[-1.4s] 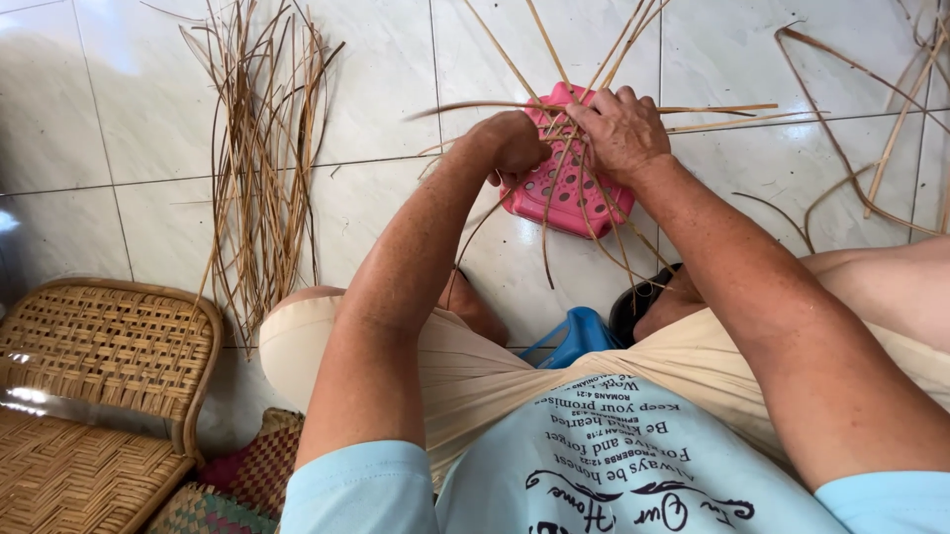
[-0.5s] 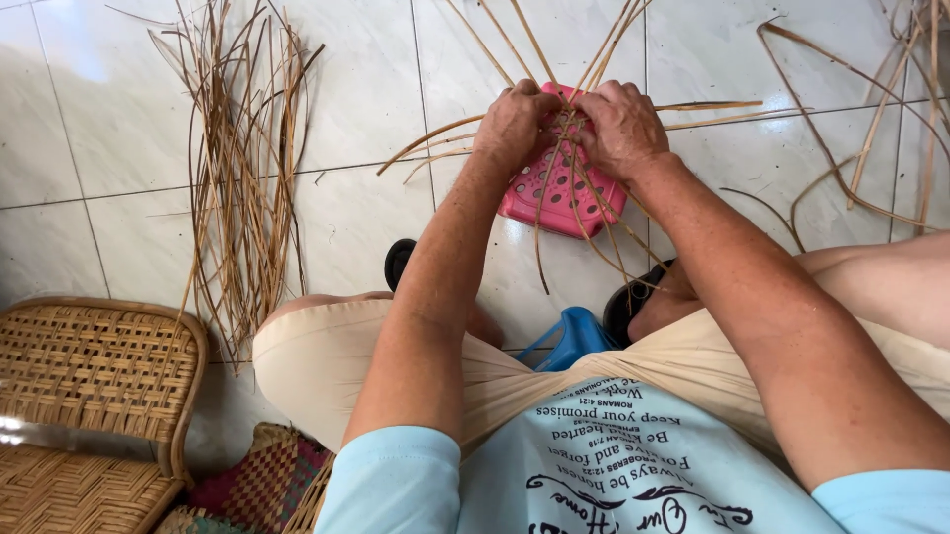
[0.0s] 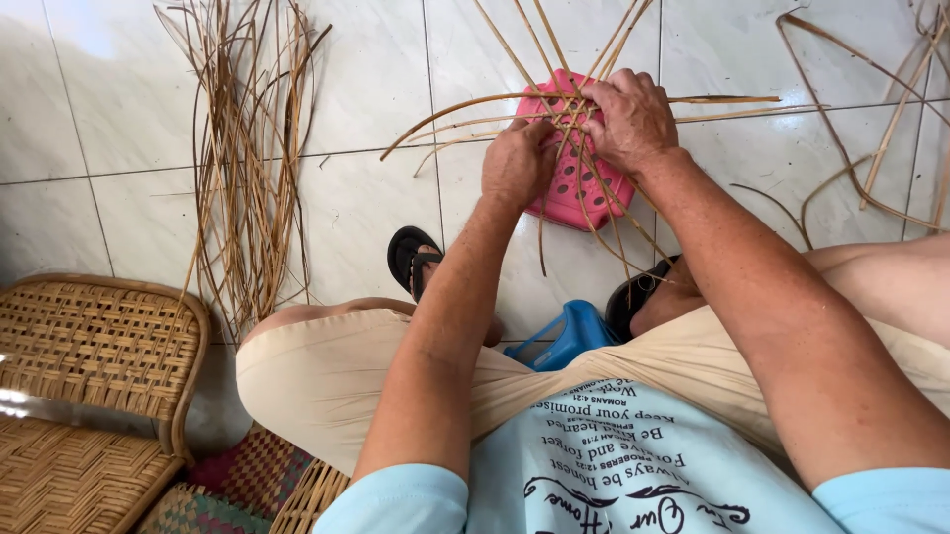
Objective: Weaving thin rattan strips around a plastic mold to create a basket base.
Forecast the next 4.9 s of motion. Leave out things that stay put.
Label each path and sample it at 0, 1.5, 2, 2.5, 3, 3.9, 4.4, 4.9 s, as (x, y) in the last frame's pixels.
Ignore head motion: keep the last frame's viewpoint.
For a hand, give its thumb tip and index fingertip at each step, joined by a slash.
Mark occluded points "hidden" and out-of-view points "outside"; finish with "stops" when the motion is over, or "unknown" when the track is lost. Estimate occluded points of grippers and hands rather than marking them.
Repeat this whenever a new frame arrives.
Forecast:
left hand: (555, 142)/(554, 128) (569, 130)/(565, 113) (568, 125)/(564, 117) (563, 124)/(564, 121) (558, 110)/(560, 90) (567, 100)/(565, 101) (557, 103)/(565, 98) (561, 74)/(575, 77)

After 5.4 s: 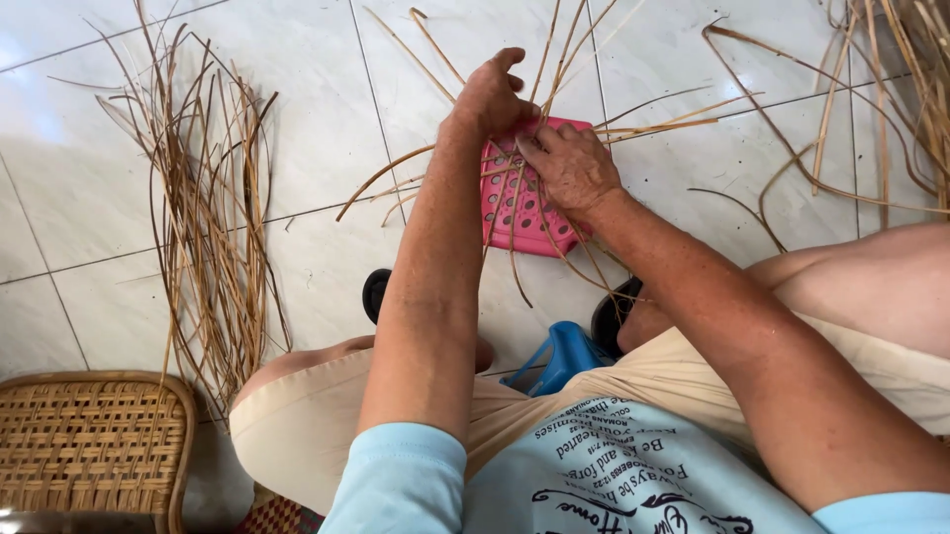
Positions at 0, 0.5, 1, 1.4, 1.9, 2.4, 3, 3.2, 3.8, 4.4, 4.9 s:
star-shaped woven rattan base: (525, 148) (526, 153) (523, 150) (522, 150) (522, 147) (526, 149) (526, 144) (527, 148) (520, 150) outside (514, 167)
left hand: (535, 115)/(519, 54) (526, 109)/(515, 106) (537, 104)/(523, 98) (519, 108)/(522, 108) (516, 160)/(509, 139) (517, 155)/(513, 135) (532, 156)/(497, 130) (505, 176)/(493, 158) (526, 205)/(481, 194) (473, 113)/(401, 44) (455, 167)/(448, 146)
right hand: (541, 188)/(519, 136) (544, 168)/(518, 139) (537, 159)/(525, 131) (541, 162)/(526, 134) (539, 151)/(528, 129) (537, 159)/(526, 131) (540, 149)/(537, 125) (565, 129)/(562, 108) (534, 167)/(552, 123) (556, 23)/(569, 30) (529, 182)/(558, 204)

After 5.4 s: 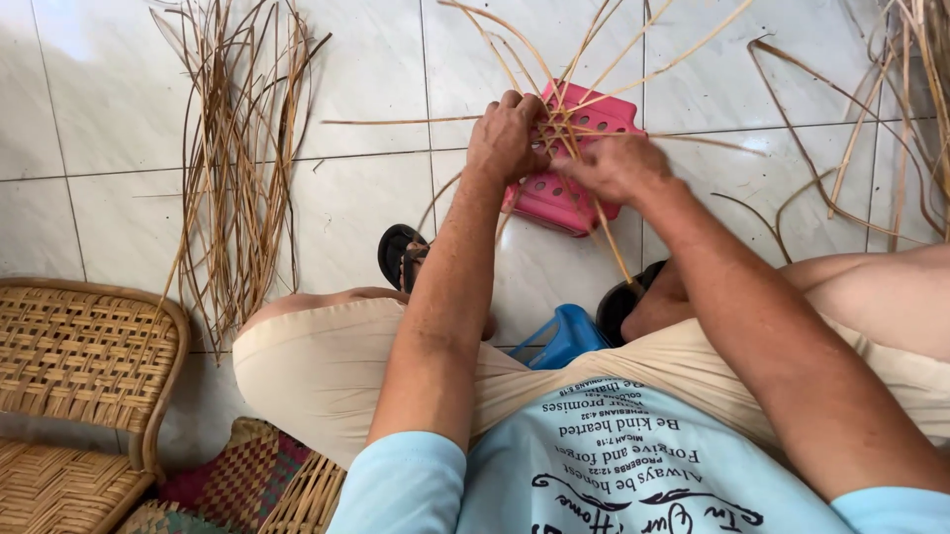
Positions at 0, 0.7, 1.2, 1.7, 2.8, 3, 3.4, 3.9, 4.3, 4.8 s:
star-shaped woven rattan base: (557, 126) (555, 130) (559, 132) (566, 125) (561, 131) (562, 129) (569, 134) stops
single thin rattan strip: hidden hidden hidden hidden (110, 99) (261, 22) (562, 61) (575, 101) stops
left hand: (551, 157)/(540, 119) (552, 148)/(548, 110) (551, 133)/(547, 120) (200, 132)/(201, 138) (110, 112)/(145, 112) (262, 30)/(241, 63) (548, 71)/(560, 78) (564, 138)/(571, 110) (565, 129)/(579, 92) (566, 124)/(577, 94)
right hand: (549, 160)/(584, 173) (564, 148)/(557, 109) (548, 138)/(548, 112) (566, 141)/(560, 110) (565, 145)/(558, 112) (560, 145)/(569, 118) (593, 139)/(578, 117) (584, 138)/(584, 115) stops

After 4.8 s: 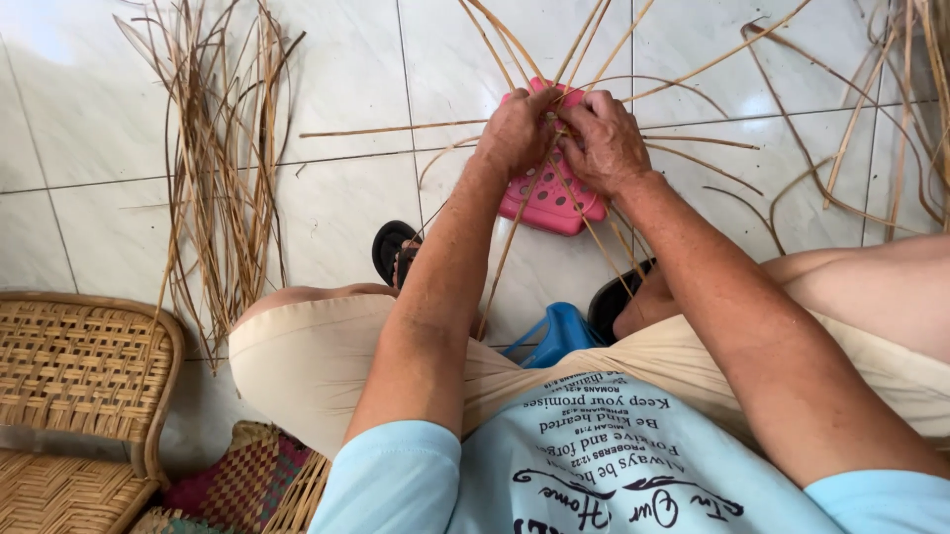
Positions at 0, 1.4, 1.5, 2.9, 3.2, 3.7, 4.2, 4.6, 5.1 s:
single thin rattan strip: (561, 93) (508, 71) (507, 62) (569, 85) (571, 80) (569, 101) (565, 116) (556, 88) (553, 94)
left hand: (548, 121)/(558, 88) (509, 70)/(513, 67) (505, 66)/(511, 61) (548, 98)/(554, 101) (504, 68)/(508, 67) outside outside (522, 105)/(538, 100) (540, 103)/(539, 94)
right hand: (564, 136)/(559, 112) (592, 56)/(596, 35) (564, 64)/(558, 39) (567, 59)/(553, 92) (556, 66)/(530, 85) (542, 83)/(527, 84) (540, 91)/(535, 84) (535, 108)/(548, 65) (559, 139)/(563, 122)

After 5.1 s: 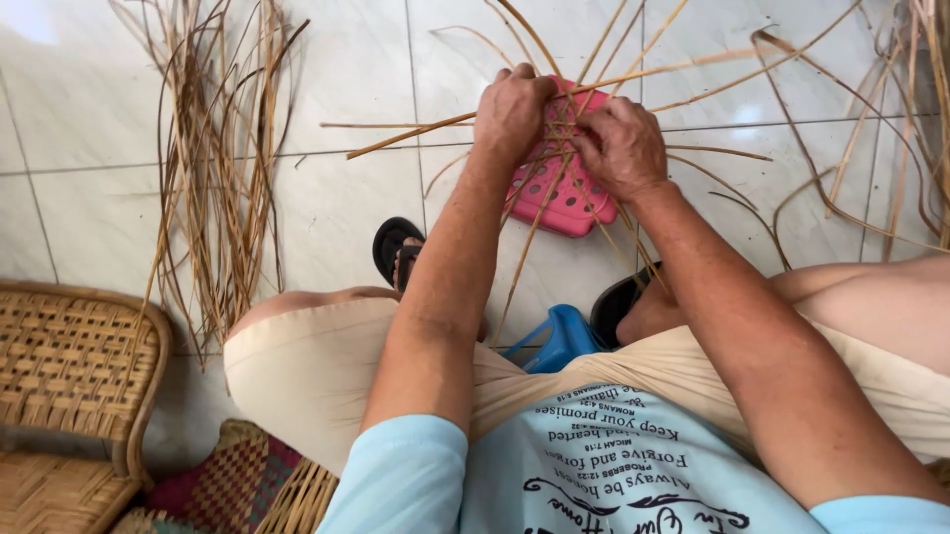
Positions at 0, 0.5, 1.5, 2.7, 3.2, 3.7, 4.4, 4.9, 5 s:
star-shaped woven rattan base: (567, 133) (567, 133) (571, 133) (566, 131) (575, 130) (573, 133) (581, 129) stops
single thin rattan strip: (568, 92) (572, 93) (577, 85) (565, 102) (579, 106) (577, 108) (586, 111) stops
left hand: (555, 101)/(554, 92) (549, 94)/(553, 78) (541, 89)/(540, 91) (545, 93)/(539, 98) (564, 99)/(567, 100) (570, 115)/(576, 96) (577, 121)/(568, 111) (594, 112)/(571, 112) (593, 110)/(570, 110)
right hand: (575, 138)/(579, 121) (577, 140)/(581, 123) (577, 141)/(583, 125) (573, 145)/(585, 97) (576, 145)/(586, 99) (575, 145)/(584, 101) (576, 146)/(588, 111) (572, 145)/(598, 105) (571, 141)/(598, 108)

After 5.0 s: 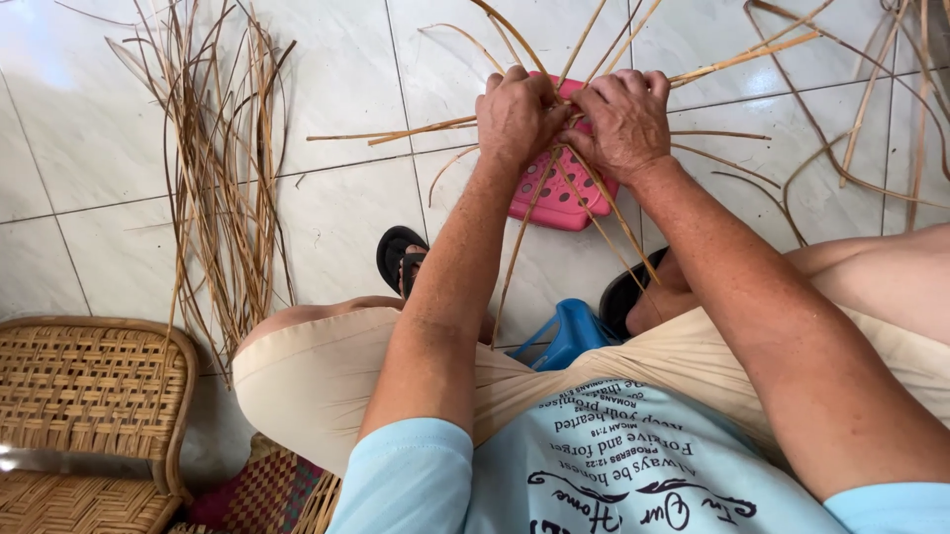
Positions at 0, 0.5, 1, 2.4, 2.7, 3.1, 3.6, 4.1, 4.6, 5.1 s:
star-shaped woven rattan base: (566, 123) (564, 125) (561, 126) (554, 127) (548, 126) (559, 124) (552, 124) (553, 132) (551, 120) (544, 134)
left hand: (572, 104)/(549, 106) (561, 105)/(552, 105) (547, 111)/(544, 106) (486, 118)/(466, 104) (504, 101)/(503, 112) (477, 112)/(486, 108) (515, 76)/(494, 64) (563, 82)/(527, 75) (558, 87)/(533, 82) (509, 117)/(500, 117)
right hand: (553, 137)/(578, 101) (562, 127)/(569, 101) (561, 135)/(568, 104) (561, 137)/(551, 104) (558, 134)/(550, 105) (558, 133)/(549, 103) (560, 135)/(548, 102) (559, 137)/(549, 108) (562, 140)/(557, 120) (568, 130)/(550, 107)

